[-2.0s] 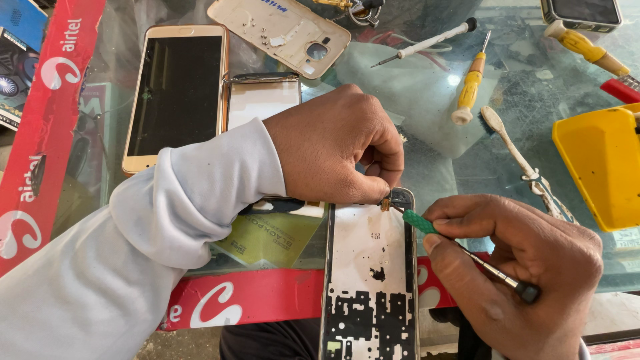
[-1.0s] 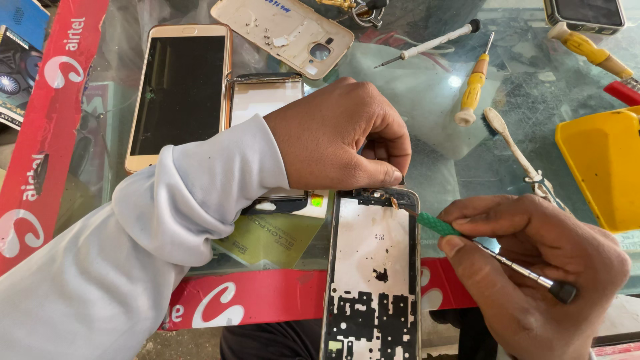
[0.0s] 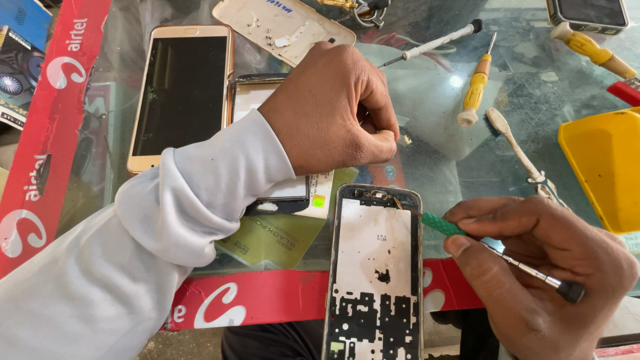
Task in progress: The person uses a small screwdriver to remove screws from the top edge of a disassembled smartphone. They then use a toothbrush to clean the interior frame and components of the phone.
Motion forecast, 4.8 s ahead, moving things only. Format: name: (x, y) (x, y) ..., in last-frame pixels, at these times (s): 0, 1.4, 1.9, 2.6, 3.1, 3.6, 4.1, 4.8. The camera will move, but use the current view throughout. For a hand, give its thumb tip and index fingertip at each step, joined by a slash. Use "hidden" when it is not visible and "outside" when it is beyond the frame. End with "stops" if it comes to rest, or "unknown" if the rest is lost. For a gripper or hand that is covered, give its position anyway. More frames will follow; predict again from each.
green precision screwdriver: (493, 250) (493, 250) (493, 248) (473, 254) (477, 248) (478, 245) stops
left hand: (391, 140)/(392, 134) (386, 96)/(404, 96) (406, 121)/(418, 115) (394, 187)/(403, 180) (393, 194)/(401, 185) stops
right hand: (466, 233)/(473, 225) (464, 234)/(473, 227) (463, 233)/(472, 227) (449, 238)/(459, 228) (457, 233)/(462, 220) stops

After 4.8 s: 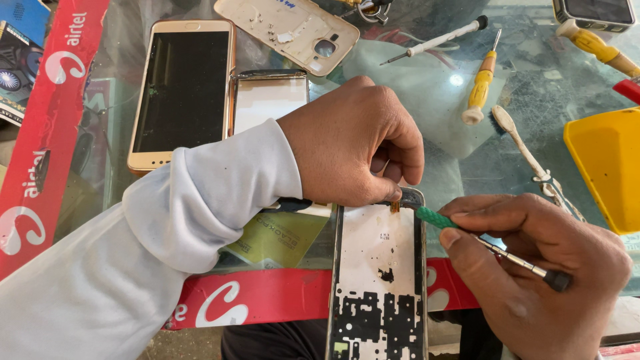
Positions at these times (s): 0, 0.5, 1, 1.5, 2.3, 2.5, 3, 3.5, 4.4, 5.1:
green precision screwdriver: (484, 242) (479, 250) (473, 253) (460, 265) (473, 258) (494, 246) (482, 241) (519, 235) (565, 247) (471, 322)
disassembled smartphone frame: (379, 275) (379, 275) (379, 275) (379, 275) (379, 275) (379, 275) (379, 275) (379, 275) (375, 279) (382, 257)
left hand: (395, 193)/(402, 185) (394, 182)/(405, 182) (394, 185)/(404, 183) (393, 188)/(404, 184) (394, 193)/(405, 184) (395, 197)/(402, 186) (388, 190)/(402, 186) (385, 192)/(407, 200) (379, 201)/(395, 210) (381, 183)/(386, 173)
right hand: (461, 230)/(466, 219) (455, 234)/(461, 223) (450, 240)/(458, 228) (443, 261)/(444, 247) (452, 245)/(457, 232) (472, 234)/(477, 223) (461, 231)/(468, 217) (494, 221)/(499, 215) (549, 281)/(538, 241) (454, 326)/(439, 290)

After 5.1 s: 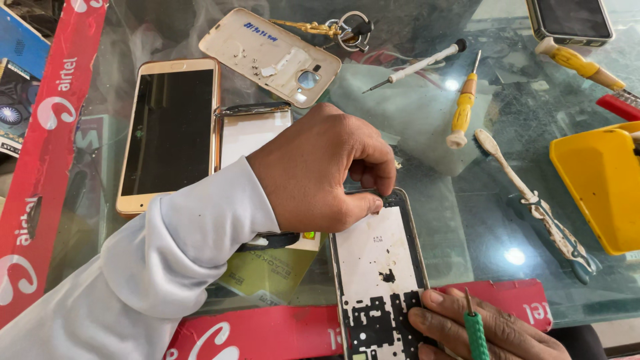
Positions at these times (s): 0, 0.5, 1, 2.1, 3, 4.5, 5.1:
green precision screwdriver: (476, 338) (477, 340) (477, 339) (448, 215) (421, 259) (435, 208) (435, 208)
white toothbrush: (533, 202) (533, 202) (533, 202) (533, 202) (533, 202) (533, 203) (451, 230)
left hand: (374, 204)/(378, 194) (367, 212)/(380, 207) (365, 214)/(374, 194) (355, 212)/(366, 211) (340, 204)/(354, 211) (345, 201)/(351, 185) (353, 200)/(338, 176)
right hand: (459, 343)/(442, 306) (450, 329)/(438, 295) (452, 334)/(441, 295) (477, 224)/(446, 174) (416, 254)/(426, 253) (526, 229)/(540, 200) (475, 255)/(456, 218)

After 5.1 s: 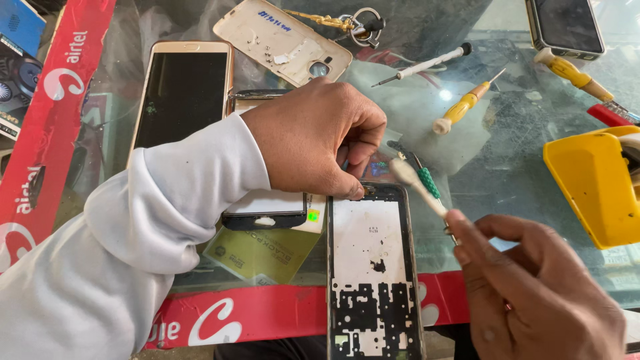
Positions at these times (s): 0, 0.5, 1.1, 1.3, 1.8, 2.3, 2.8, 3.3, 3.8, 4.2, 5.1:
white toothbrush: (450, 222) (436, 224) (437, 232) (446, 222) (414, 261) (404, 242) (409, 237) (411, 243) (401, 235) (408, 253) (459, 268)
disassembled smartphone frame: (373, 269) (374, 269) (374, 269) (374, 269) (374, 267) (373, 263) (373, 260) (374, 259) (376, 260) (383, 259) (390, 260)
left hand: (354, 193)/(340, 168) (352, 193)/(334, 164) (353, 191)/(333, 164) (353, 192)/(333, 165) (355, 190)/(336, 165) (354, 189)/(330, 163) (358, 186)/(332, 161) (355, 185)/(333, 163) (351, 187)/(336, 165) (355, 188)/(337, 167) (355, 189)/(362, 169)
right hand: (467, 253)/(451, 216) (457, 260)/(445, 226) (445, 273)/(434, 239) (455, 261)/(444, 233) (427, 293)/(415, 251) (418, 276)/(407, 231) (420, 269)/(410, 232) (418, 276)/(409, 239) (419, 282)/(409, 239) (417, 293)/(408, 243) (448, 304)/(440, 266)

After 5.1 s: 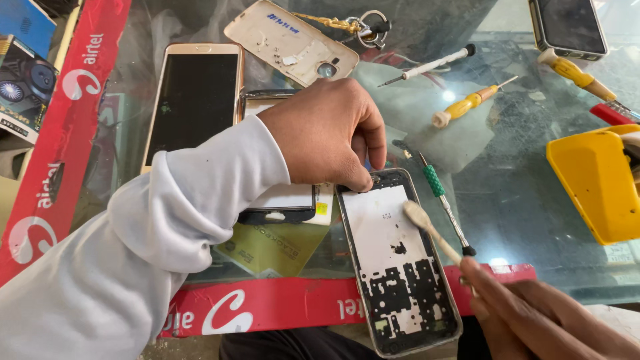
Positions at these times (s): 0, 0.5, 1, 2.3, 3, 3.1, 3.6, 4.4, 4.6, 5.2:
white toothbrush: (463, 266) (440, 309) hidden (465, 260) (418, 234) (439, 225) (441, 228) (429, 227) (438, 226) (407, 252)
disassembled smartphone frame: (395, 257) (398, 254) (394, 253) (368, 259) (379, 259) (379, 259) (384, 259) stops
left hand: (360, 187)/(367, 168) (366, 181)/(375, 165) (363, 181)/(372, 163) (367, 181)/(372, 156) (362, 183)/(357, 161) (362, 184)/(356, 162) (349, 167)/(365, 167) (347, 167)/(359, 158) stops
right hand: (452, 301)/(443, 263) (464, 313)/(454, 272) (471, 328)/(463, 284) (470, 282)/(467, 244) (429, 256)/(425, 211) (445, 257)/(441, 215) (450, 260)/(449, 225) (434, 266)/(425, 228) (441, 259)/(434, 221) (423, 281)/(410, 240)

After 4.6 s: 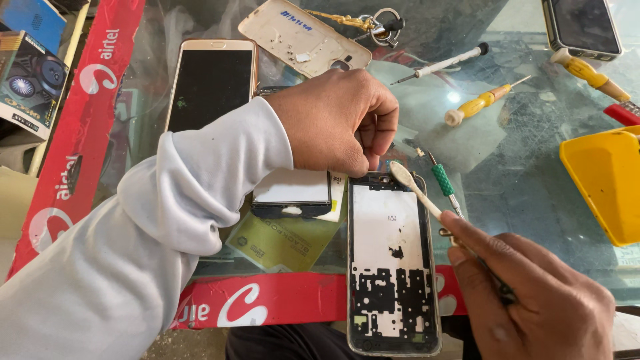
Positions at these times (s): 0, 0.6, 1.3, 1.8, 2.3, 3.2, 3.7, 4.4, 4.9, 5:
white toothbrush: (447, 225) (415, 251) (409, 231) (410, 229) (401, 259) (430, 256) (503, 261) (506, 254) stops
left hand: (356, 165)/(369, 156) (358, 161)/(369, 156) (364, 156)/(371, 153) (362, 152)/(376, 152) (363, 147)/(377, 153) (357, 182)/(379, 161) (368, 186)/(375, 183) (363, 187)/(367, 189) (393, 177)/(401, 174) (397, 192)/(405, 181)
right hand: (450, 258)/(443, 220) (431, 280)/(419, 239) (426, 262)/(417, 225) (429, 259)/(419, 221) (434, 280)/(420, 239) (441, 292)/(429, 254) (510, 287)/(517, 248) (516, 284)/(523, 247) stops

